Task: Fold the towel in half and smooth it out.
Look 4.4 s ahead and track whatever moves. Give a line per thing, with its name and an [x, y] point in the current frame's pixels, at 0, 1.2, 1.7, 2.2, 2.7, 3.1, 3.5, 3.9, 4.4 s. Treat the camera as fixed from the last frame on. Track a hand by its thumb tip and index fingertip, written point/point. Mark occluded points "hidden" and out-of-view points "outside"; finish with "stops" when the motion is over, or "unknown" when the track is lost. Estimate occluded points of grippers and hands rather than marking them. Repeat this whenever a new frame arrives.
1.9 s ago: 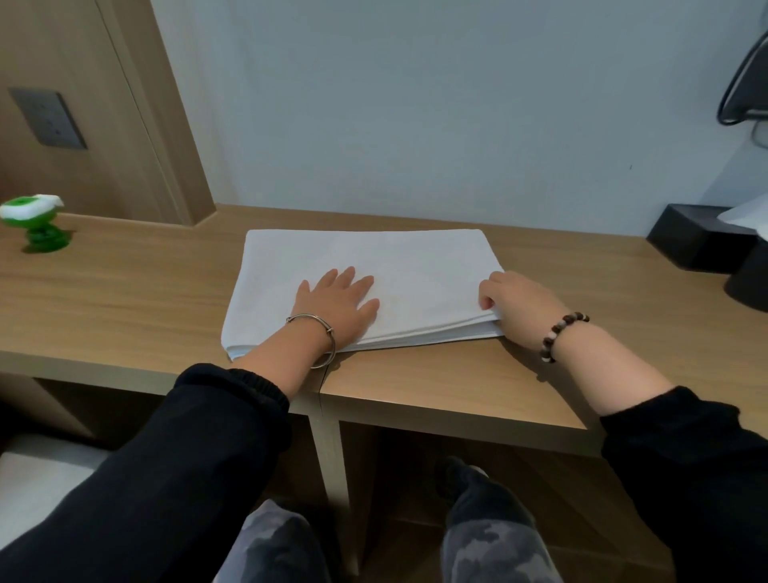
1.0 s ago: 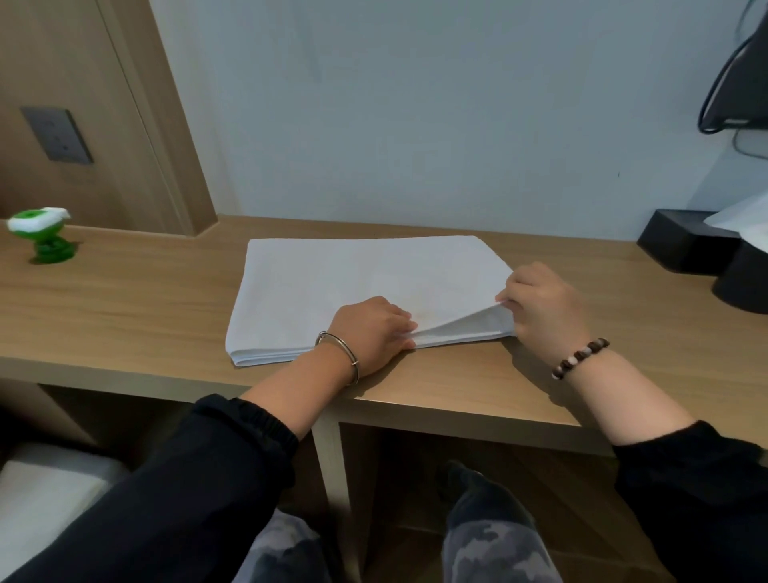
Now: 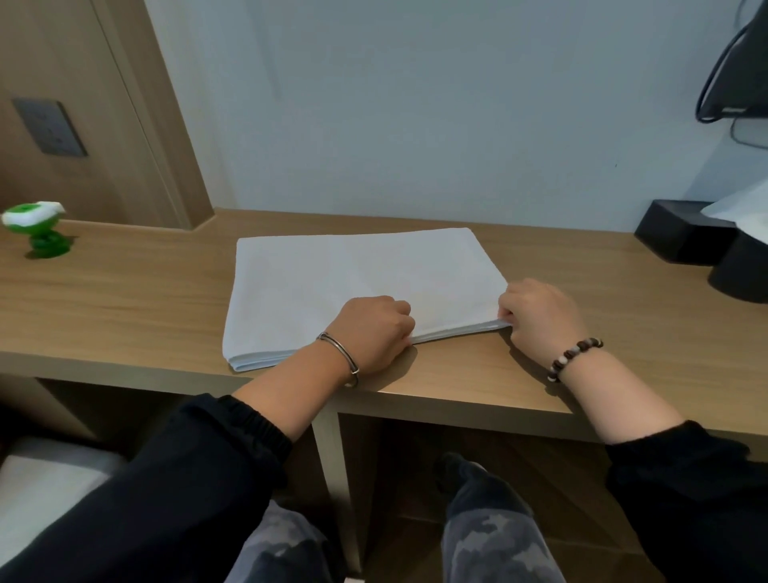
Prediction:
left hand: [416, 323]/[396, 330] [377, 327]/[383, 322] [403, 311]/[397, 317] [390, 311]/[394, 309] [342, 341]/[356, 336] [344, 322]/[366, 324] [246, 297]/[239, 293] [243, 287]/[233, 309] [246, 314]/[224, 326]
right hand: [514, 310]/[504, 320] [521, 303]/[516, 304] [504, 300]/[503, 304] [502, 290]/[507, 304] [509, 295]/[500, 312] [413, 273]/[412, 269] [398, 286]/[403, 266] stops

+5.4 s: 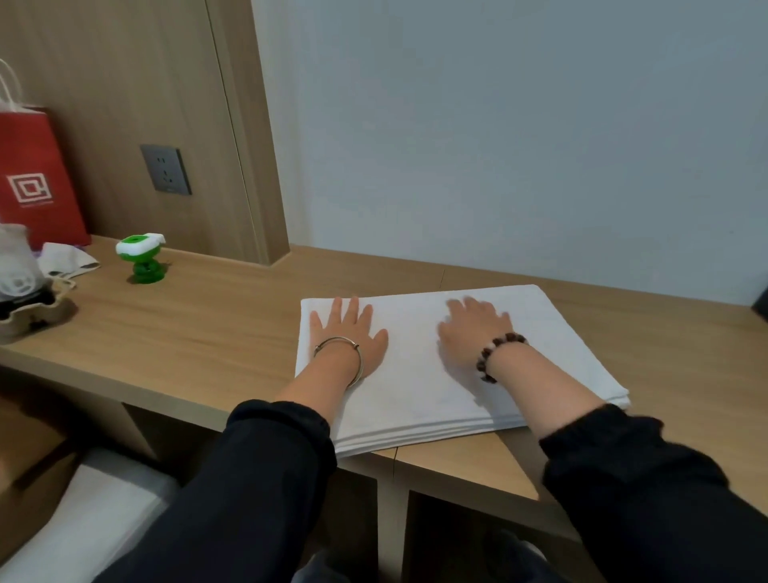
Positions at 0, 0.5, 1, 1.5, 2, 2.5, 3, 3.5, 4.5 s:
white towel: [444, 361] [433, 367] [495, 363] [497, 363] [507, 368] stops
left hand: [380, 326]/[366, 301] [387, 335]/[380, 306] [443, 340]/[425, 314] [342, 335]/[357, 324] [354, 352]/[354, 359] [346, 344]/[343, 353] [348, 338]/[336, 351] [352, 335]/[350, 345] [364, 342]/[359, 349]
right hand: [446, 320]/[451, 302] [504, 307]/[512, 287] [482, 316]/[486, 298] [403, 331]/[401, 306] [414, 348]/[400, 322] stops

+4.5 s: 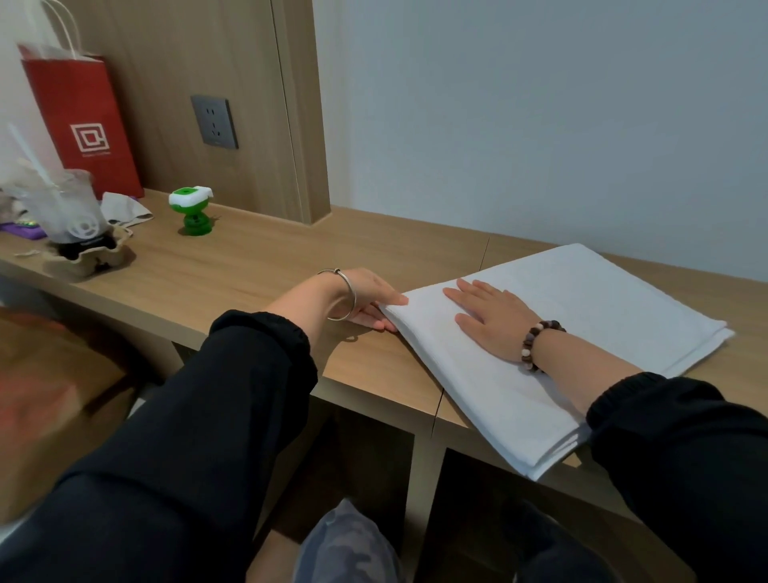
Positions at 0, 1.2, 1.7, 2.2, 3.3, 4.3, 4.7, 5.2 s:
white towel: [551, 339] [555, 339] [551, 341] [593, 377] [529, 348] [531, 319] [528, 345] [566, 373]
left hand: [406, 303]/[401, 310] [404, 304]/[397, 301] [511, 354]/[522, 333] [497, 456]/[516, 364] [402, 215]/[413, 228] [429, 223]/[444, 226] [433, 261]/[442, 250] [437, 296]/[436, 290]
right hand: [458, 313]/[445, 287] [465, 416]/[441, 378] [577, 339]/[557, 332] [540, 445]/[526, 371] [659, 255]/[647, 265] [664, 255]/[651, 248] [628, 296]/[611, 292] [598, 289]/[606, 298]

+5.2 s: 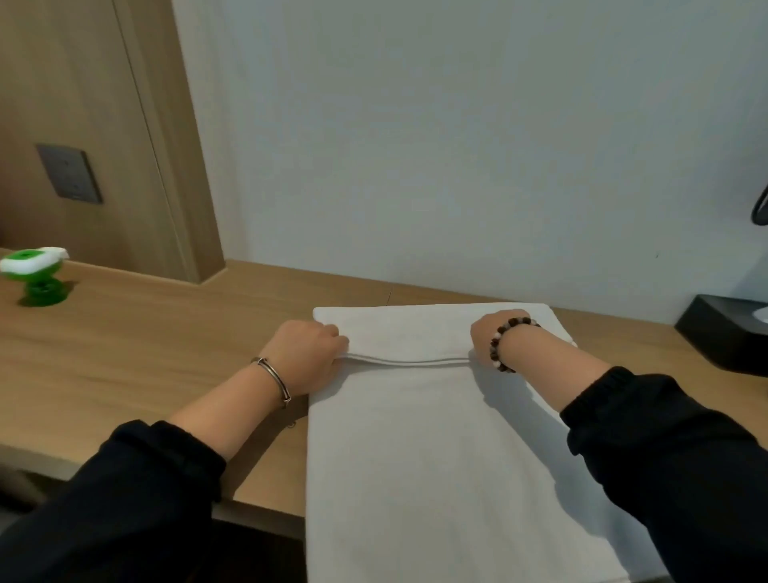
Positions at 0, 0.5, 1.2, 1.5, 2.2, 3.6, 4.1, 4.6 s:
white towel: [462, 433] [479, 427] [467, 414] [464, 414] [448, 411] [450, 414] [451, 414] [450, 430]
left hand: [331, 362]/[329, 357] [309, 358]/[337, 355] [313, 321]/[322, 329] [323, 317]/[319, 322] [329, 316]/[303, 324] [301, 325]/[310, 324] [318, 315]/[312, 322] [363, 317]/[361, 311]
right hand: [486, 341]/[492, 349] [402, 326]/[406, 311] [402, 338]/[404, 315] [402, 339]/[403, 317] [349, 303]/[335, 297] [331, 362]/[321, 366] [355, 333]/[366, 354] [426, 303]/[416, 300]

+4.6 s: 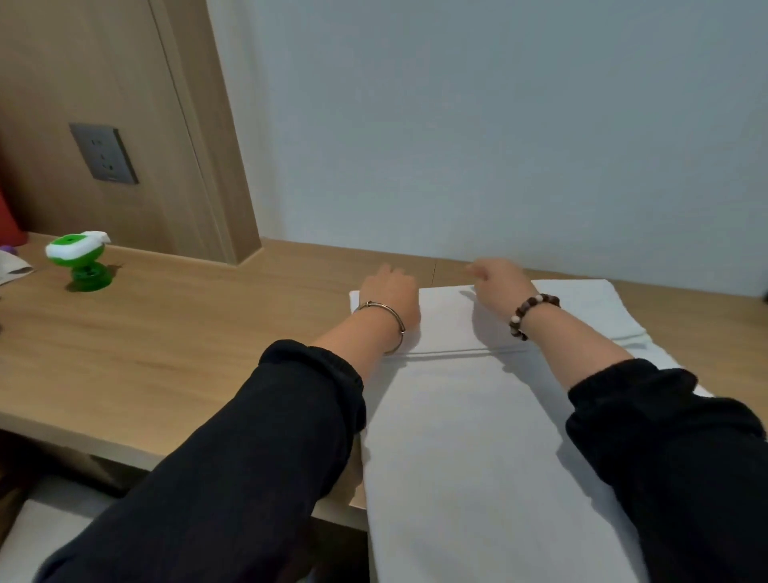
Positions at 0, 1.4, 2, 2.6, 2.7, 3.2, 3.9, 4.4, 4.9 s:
white towel: [510, 415] [503, 425] [486, 411] [472, 366] [474, 334] [496, 337] [489, 346] [482, 338] [512, 361]
left hand: [411, 295]/[408, 289] [414, 324]/[399, 293] [388, 315]/[385, 295] [367, 258]/[373, 240] [360, 240]/[372, 226] [328, 311]/[357, 308] [372, 364]/[385, 340] [361, 349]/[379, 332] [379, 375]/[401, 348]
right hand: [480, 279]/[467, 275] [577, 306]/[580, 289] [523, 300]/[500, 276] [541, 261]/[540, 261] [548, 236]/[544, 232] [607, 323]/[581, 304] [580, 368]/[544, 345] [561, 355]/[521, 325] [529, 352]/[568, 387]

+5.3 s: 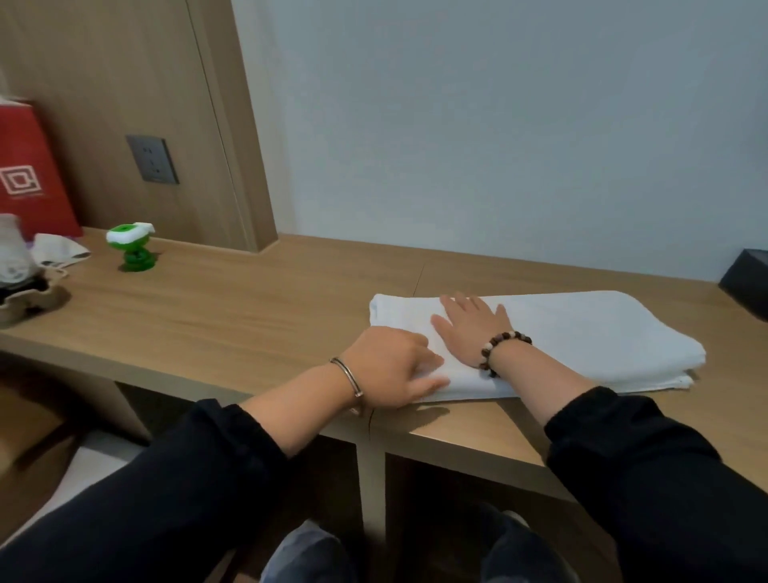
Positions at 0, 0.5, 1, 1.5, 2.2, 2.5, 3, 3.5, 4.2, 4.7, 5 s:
white towel: [530, 343] [515, 345] [513, 343] [511, 344] [495, 333] [494, 332] [491, 330] [493, 334] [508, 355] [504, 356] [485, 355]
left hand: [445, 371]/[432, 366] [378, 334]/[392, 323] [369, 334]/[389, 314] [364, 340]/[382, 326] [369, 341]/[387, 321] [366, 342]/[383, 322] [365, 333]/[384, 326] [442, 349]/[398, 316] [419, 321]/[399, 299] [400, 316]/[364, 296] [394, 308]/[373, 290]
right hand: [436, 316]/[441, 298] [436, 335]/[425, 311] [438, 334]/[426, 312] [397, 416]/[378, 363] [425, 415]/[415, 404] [419, 411]/[426, 391] [418, 400]/[431, 397] [468, 328]/[464, 311] [456, 326]/[457, 306] [529, 323]/[535, 303] [492, 332]/[491, 308]

